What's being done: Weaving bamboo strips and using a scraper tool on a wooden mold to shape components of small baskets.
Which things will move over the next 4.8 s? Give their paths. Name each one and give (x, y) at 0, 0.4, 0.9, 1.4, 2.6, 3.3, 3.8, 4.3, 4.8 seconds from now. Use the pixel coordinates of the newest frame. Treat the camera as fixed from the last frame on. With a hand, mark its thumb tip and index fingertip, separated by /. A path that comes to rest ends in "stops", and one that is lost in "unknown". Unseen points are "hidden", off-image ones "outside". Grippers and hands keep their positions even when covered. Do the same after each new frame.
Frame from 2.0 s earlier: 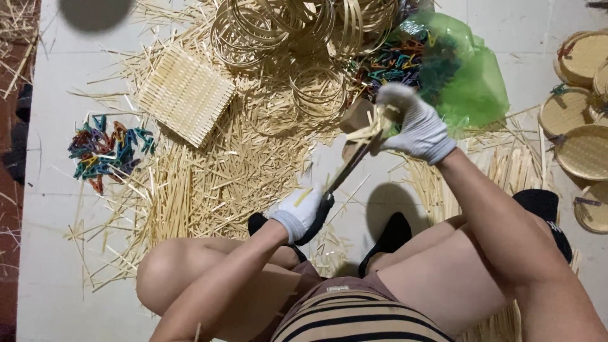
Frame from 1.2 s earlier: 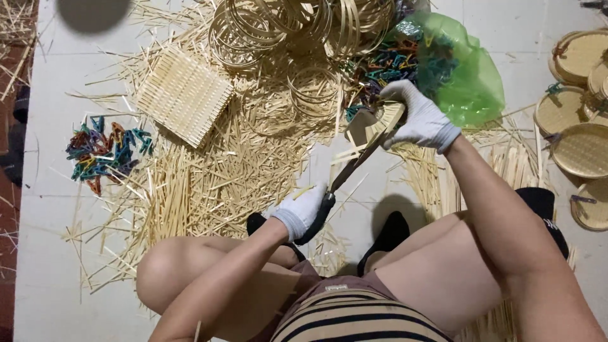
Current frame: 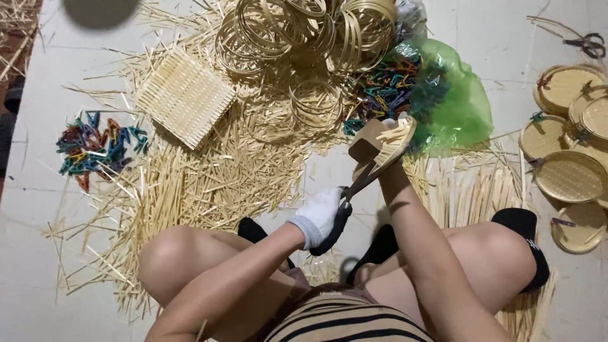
large black scissors: (349, 194) (347, 199) (343, 202) (346, 198) (280, 181) (236, 180) stops
round wooden mold: (374, 144) (374, 143) (376, 143) (379, 148) (395, 149) (332, 160) (333, 164) (323, 168) (325, 185)
small round woven basket: (395, 144) (395, 143) (394, 144) (399, 150) (406, 166) (332, 151) (326, 153) hidden hidden
left hand: (346, 207)/(343, 193) (345, 210)/(337, 205) (340, 223)/(338, 217) (348, 209)/(335, 210) (278, 189)/(270, 188) (287, 143)/(293, 144) (294, 118)/(299, 107) unknown
right hand: (410, 110)/(397, 110) (418, 109)/(402, 117) (426, 102)/(403, 119) (431, 104)/(410, 122) (436, 109)/(426, 117) (369, 118)/(353, 105) (350, 110)/(341, 106) (327, 163)/(324, 160) (330, 166)/(330, 173)

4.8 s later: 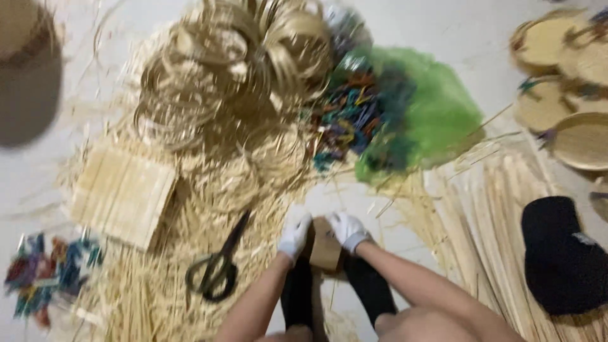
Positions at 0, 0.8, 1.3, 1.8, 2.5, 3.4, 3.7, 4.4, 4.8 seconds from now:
round wooden mold: (325, 244) (329, 252) (231, 241) (216, 261) stops
small round woven basket: hidden (346, 260) (325, 259) (325, 263) (325, 260) (324, 266) (317, 265) (318, 253) (322, 266)
left hand: (307, 216)/(307, 216) (326, 281)/(334, 243) (244, 254)/(213, 240) (300, 248)/(298, 247) (297, 253)/(292, 251) (304, 244)/(301, 241) (296, 242)/(294, 240) (298, 232)/(296, 231) (303, 241)/(298, 242)
right hand: (327, 216)/(331, 220) (332, 227)/(332, 227) (327, 227)/(328, 226) (314, 235)/(315, 232) (341, 236)/(343, 233) (321, 237)/(322, 235) (334, 245)/(340, 244) (339, 237)/(340, 233) (316, 234)/(318, 233)

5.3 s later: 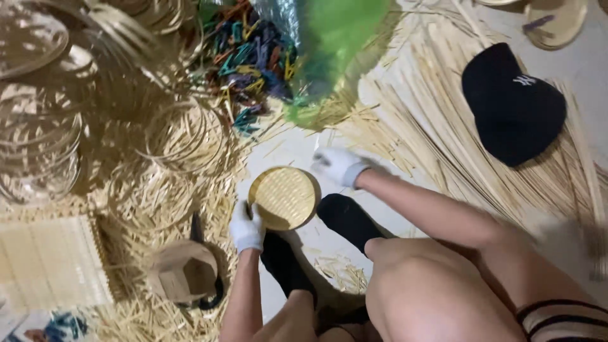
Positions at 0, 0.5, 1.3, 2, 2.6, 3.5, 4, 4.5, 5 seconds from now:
small round woven basket: (282, 198) (287, 199) (298, 203) (301, 207) (300, 209) (298, 208) (302, 209) (301, 208) (295, 209)
long thin bamboo strip: hidden hidden (343, 141) (333, 138) (336, 142) (352, 183) (340, 188) stops
purple clothespin: hidden hidden hidden hidden hidden hidden hidden (280, 110) (282, 179)
left hand: (257, 204)/(252, 204) (261, 207)/(255, 207) (266, 207)/(263, 202) (270, 214)/(264, 195) (269, 201)/(267, 198) (276, 191)/(274, 188) stops
right hand: (319, 163)/(320, 156) (423, 130)/(422, 126) (300, 172)/(297, 168) (296, 172)/(293, 169) (297, 175)/(293, 172) (292, 182)/(293, 178) (285, 127)/(278, 121) (285, 118)/(283, 111) (288, 180)/(280, 167)

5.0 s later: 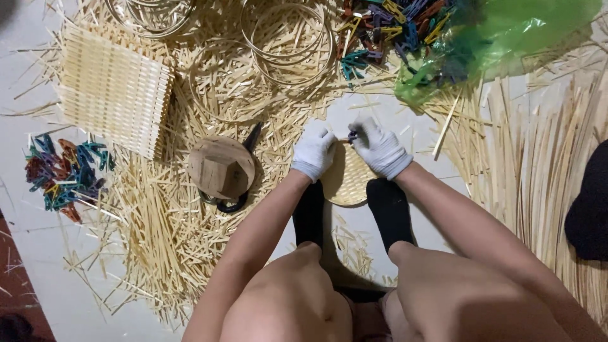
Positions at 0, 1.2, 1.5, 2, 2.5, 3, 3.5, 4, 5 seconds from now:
small round woven basket: (348, 172) (360, 156) (356, 162) (349, 167) (347, 168) (348, 168) (351, 170) (345, 166) (350, 170)
long thin bamboo strip: (404, 176) (412, 119) (365, 128) (347, 135) (347, 200) (345, 137) (351, 139) (341, 134) (352, 201)
purple clothespin: (352, 137) hidden hidden (325, 194) (325, 194) (325, 194) (325, 194) (325, 194) hidden
left hand: (334, 146)/(333, 143) (331, 147)/(324, 143) (326, 155)/(322, 150) (322, 148)/(318, 148) (325, 146)/(330, 135) (322, 158)/(316, 148) (336, 140)/(331, 141) (316, 158)/(309, 154) (342, 141)/(350, 134)
right hand: (357, 141)/(357, 124) (366, 122)/(372, 120) (367, 132)/(367, 123) (354, 141)/(352, 133) (350, 141)/(348, 134) (364, 142)/(363, 131) (364, 144)/(365, 139) (361, 130)/(363, 124) (362, 147)/(379, 125)

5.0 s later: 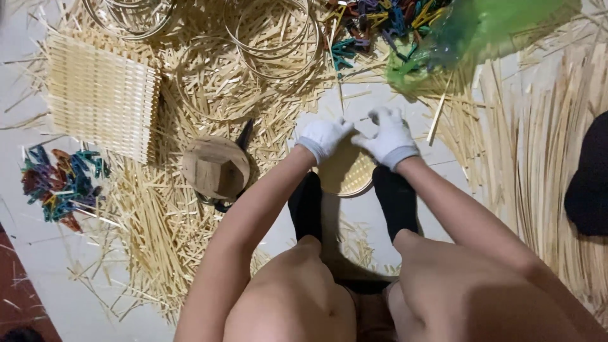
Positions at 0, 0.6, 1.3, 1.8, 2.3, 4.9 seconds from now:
long thin bamboo strip: (350, 195) (346, 141) (339, 143) (338, 142) (345, 145) hidden
purple clothespin: hidden (374, 152) (360, 141) (351, 134) (374, 153) hidden
square woven bamboo mat: (103, 96) (103, 96) (103, 96) (103, 96) (103, 96) (32, 80)
left hand: (336, 135)/(344, 128) (323, 157)/(318, 151) (326, 151)/(318, 148) (327, 145)/(318, 146) (331, 148)/(322, 149) (94, 105)/(95, 112)
right hand: (356, 141)/(372, 117) (368, 160)/(377, 146) (352, 146)/(351, 140) (353, 144)/(351, 137) (365, 158)/(373, 148) unknown

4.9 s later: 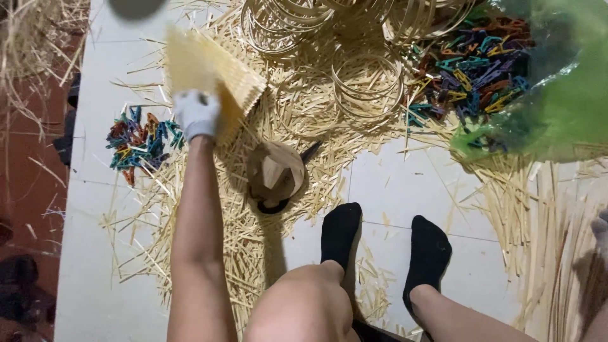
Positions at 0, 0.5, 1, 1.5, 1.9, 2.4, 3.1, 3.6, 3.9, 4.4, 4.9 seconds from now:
round wooden mold: (275, 172) (275, 172) (283, 176) (389, 201) (388, 201) (389, 194) stops
square woven bamboo mat: (193, 71) (371, 131) (383, 188) (378, 202) (376, 203) (379, 196) (378, 197) (378, 197) (378, 198) (380, 198) (387, 196)
left hand: (211, 99)/(208, 104) (331, 184)/(333, 171) (288, 194)/(278, 159) (382, 217)/(387, 180) (385, 214)/(388, 181) stops

